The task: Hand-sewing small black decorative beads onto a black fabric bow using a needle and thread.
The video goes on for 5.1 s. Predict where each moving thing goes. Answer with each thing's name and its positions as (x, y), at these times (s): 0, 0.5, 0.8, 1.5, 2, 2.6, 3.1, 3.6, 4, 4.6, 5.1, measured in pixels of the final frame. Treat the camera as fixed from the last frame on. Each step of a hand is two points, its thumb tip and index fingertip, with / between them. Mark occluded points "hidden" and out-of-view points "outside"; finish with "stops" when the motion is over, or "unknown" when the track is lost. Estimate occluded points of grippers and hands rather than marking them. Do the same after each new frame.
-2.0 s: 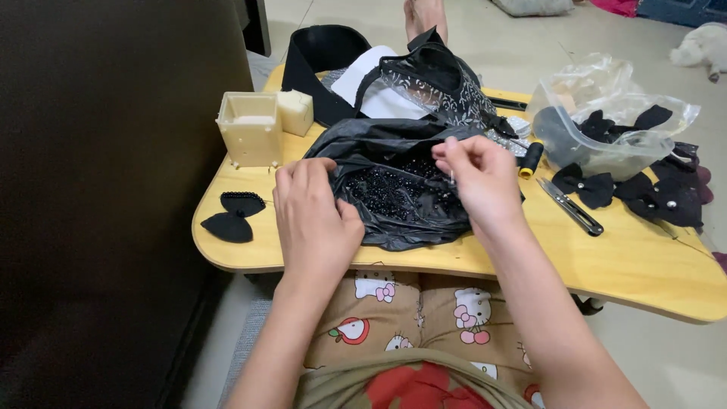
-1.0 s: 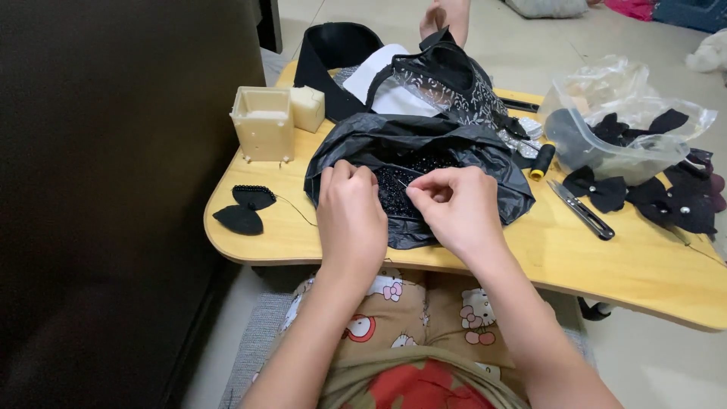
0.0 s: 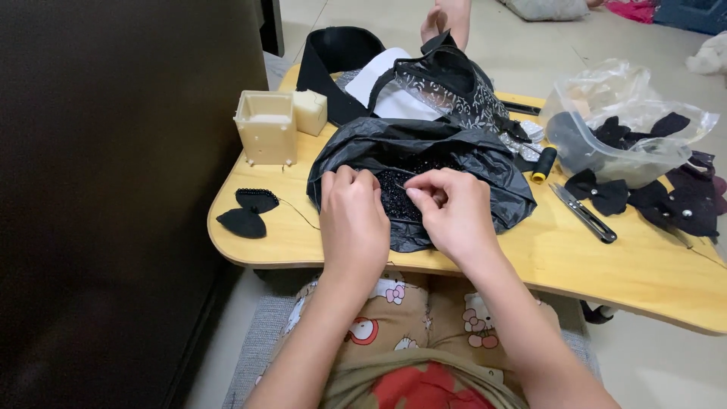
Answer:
sewing needle with black thread: (403, 189) (404, 192) (402, 192) (409, 184) (404, 193) (402, 193) (395, 185) (399, 199) (398, 200) (389, 196) (397, 198)
right hand: (417, 197)/(407, 189) (417, 202)/(409, 196) (416, 199)/(408, 193) (423, 192)/(417, 189) (420, 198)/(412, 195) (417, 200)/(412, 200) (411, 192)/(398, 188) (412, 205)/(406, 204) (413, 208)/(405, 206) (408, 201)/(390, 198) (408, 202)/(401, 202)

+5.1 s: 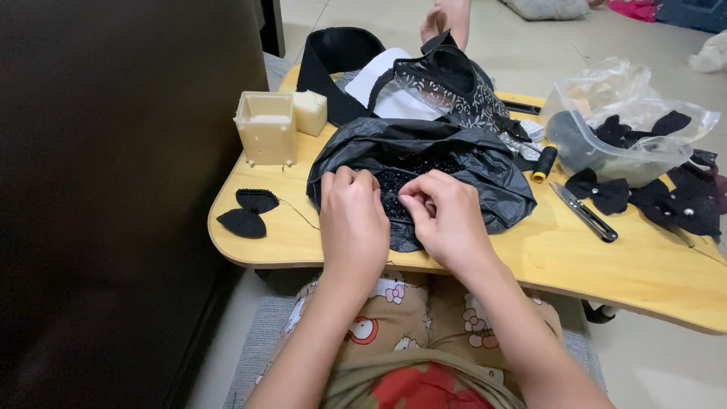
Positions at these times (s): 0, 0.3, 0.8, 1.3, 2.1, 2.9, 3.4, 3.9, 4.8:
sewing needle with black thread: (396, 197) (396, 197) (396, 195) (397, 196) (394, 194) (399, 190) (399, 194) (397, 195) (473, 173)
left hand: (372, 191)/(375, 195) (372, 192)/(375, 195) (373, 192)/(376, 197) (373, 193)/(376, 197) (372, 193)/(375, 196) (373, 192)/(374, 196) (372, 192)/(375, 197) (372, 192)/(375, 195) (385, 187)/(386, 184)
right hand: (407, 200)/(401, 200) (408, 201)/(401, 199) (408, 198)/(400, 198) (409, 199)/(400, 200) (405, 199)/(397, 195) (408, 192)/(402, 195) (409, 195)/(402, 197) (407, 197)/(399, 197) (481, 173)/(464, 163)

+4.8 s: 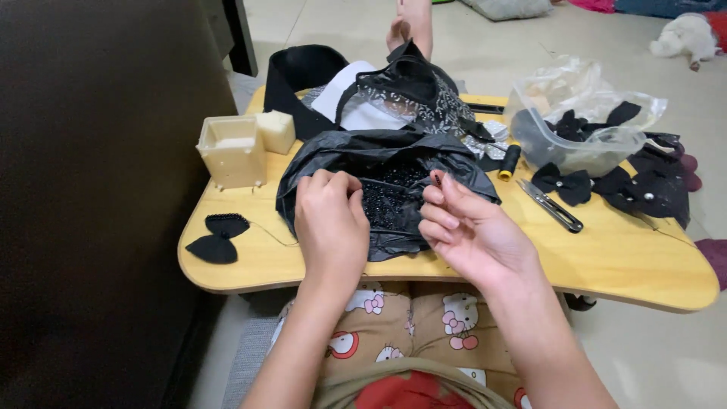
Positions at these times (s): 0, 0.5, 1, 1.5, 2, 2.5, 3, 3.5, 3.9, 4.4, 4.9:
black fabric bow with beaded edge: (219, 237) (219, 237) (219, 237) (219, 237) (219, 237) (219, 237) (429, 293) (408, 276) (398, 281) (407, 265) (411, 221)
sewing needle with black thread: (437, 177) (445, 180) (449, 179) (452, 179) (442, 187) (513, 161) (557, 181) (523, 169) (483, 191) (430, 222) (416, 202)
left hand: (356, 196)/(357, 193) (439, 183)/(444, 173) (447, 183)/(450, 173) (450, 182)/(452, 177) (437, 209)/(443, 213) (452, 239)/(457, 247) (381, 210)/(389, 219) (444, 244)/(450, 249) (422, 246)/(422, 253) (416, 255)/(423, 250) (402, 217)/(404, 199)
right hand: (444, 177)/(429, 168) (452, 180)/(434, 174) (456, 180)/(440, 176) (457, 182)/(454, 176) (444, 182)/(427, 186) (513, 157)/(508, 169) (567, 191)/(565, 192) (532, 179)/(526, 166) (416, 226)/(406, 258) (434, 227)/(434, 248) (427, 205)/(422, 203)

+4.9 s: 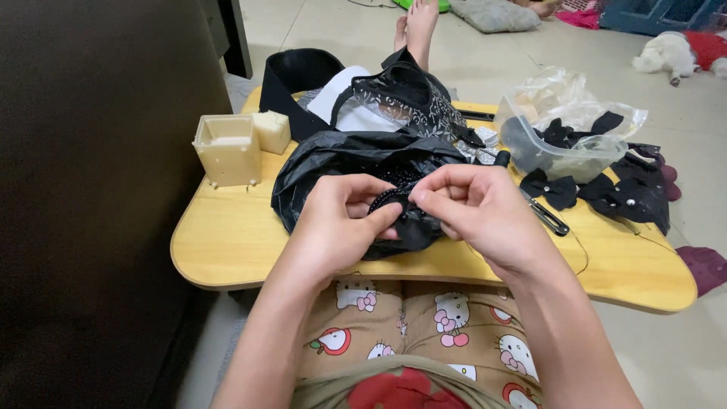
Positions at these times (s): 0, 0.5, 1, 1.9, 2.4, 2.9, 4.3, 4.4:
black fabric bow with beaded edge: (403, 218) (416, 216) (418, 222) (420, 222) (422, 223) (422, 224) (236, 188) (236, 190)
sewing needle with black thread: (409, 197) (415, 192) (418, 194) (419, 194) (424, 191) (419, 196) (578, 153) (574, 151)
left hand: (395, 212)/(397, 194) (404, 204)/(404, 191) (413, 200)/(408, 193) (412, 200)/(410, 195) (409, 204)/(411, 199) (410, 203)/(410, 198) (223, 173)/(228, 173) (220, 171)/(227, 172)
right hand: (419, 199)/(414, 197) (424, 195)/(424, 190) (414, 199)/(421, 191) (424, 201)/(429, 195) (431, 195)/(432, 186) (425, 200)/(430, 191) (588, 152)/(582, 165) (586, 148)/(576, 161)

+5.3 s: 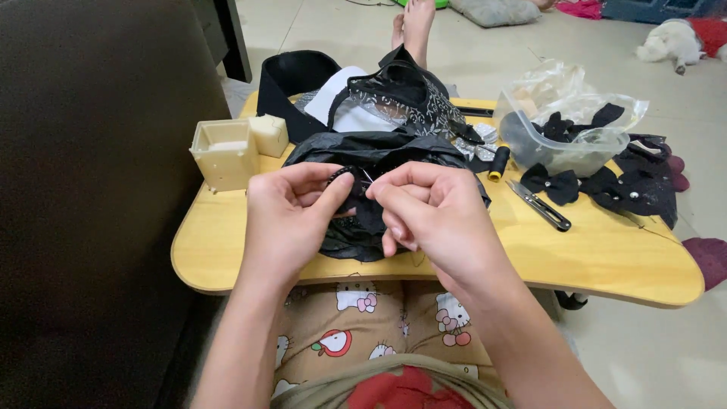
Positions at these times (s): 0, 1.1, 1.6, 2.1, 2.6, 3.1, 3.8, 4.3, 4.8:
black fabric bow with beaded edge: (359, 201) (360, 204) (353, 191) (344, 198) (335, 206) (305, 207) (353, 211) (347, 223) (279, 205)
sewing needle with black thread: (368, 177) (370, 184) (380, 180) (396, 161) (522, 128) (460, 164) (376, 212) (392, 198) (512, 186)
left hand: (348, 180)/(344, 169) (360, 184)/(360, 173) (366, 179)/(372, 172) (391, 188)/(403, 180) (351, 209)/(359, 199) (300, 203)/(303, 191) (337, 191)/(340, 182) (348, 195)/(350, 183) (270, 181)/(281, 172)
right hand: (378, 189)/(371, 192) (383, 197)/(371, 200) (388, 189)/(376, 192) (403, 162)/(399, 178) (544, 118)/(528, 146) (512, 141)/(496, 162) (374, 232)/(367, 201) (400, 206)/(400, 197) (521, 183)/(526, 189)

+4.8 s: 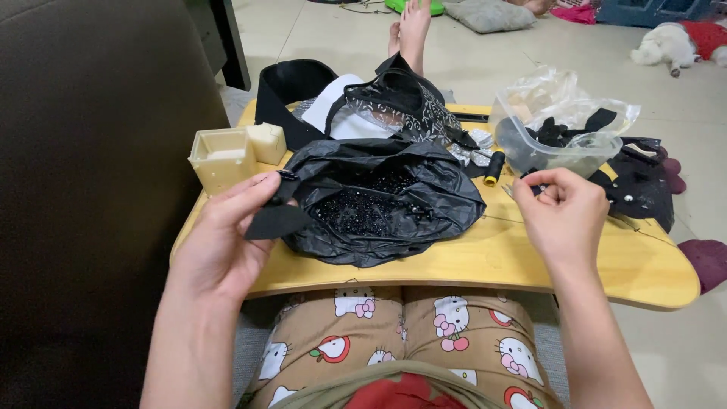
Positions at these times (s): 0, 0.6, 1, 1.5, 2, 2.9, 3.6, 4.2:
black fabric bow with beaded edge: (278, 208) (321, 220) (354, 240) (362, 211) (353, 199) (359, 198) (368, 199) (367, 200)
sewing needle with black thread: (511, 187) (436, 199) (369, 209) (392, 181) (408, 194) (401, 207) stops
left hand: (269, 184)/(280, 175) (325, 198)/(328, 177) (364, 225)/(363, 202) (386, 213)/(390, 226) (379, 193)/(381, 209) (389, 191)/(391, 210) (399, 195)/(400, 216) (397, 195)/(398, 215)
right hand: (520, 185)/(526, 191) (451, 193)/(450, 192) (377, 216)/(379, 227) (387, 201)/(384, 209) (417, 189)/(407, 186) (410, 203)/(404, 208) stops

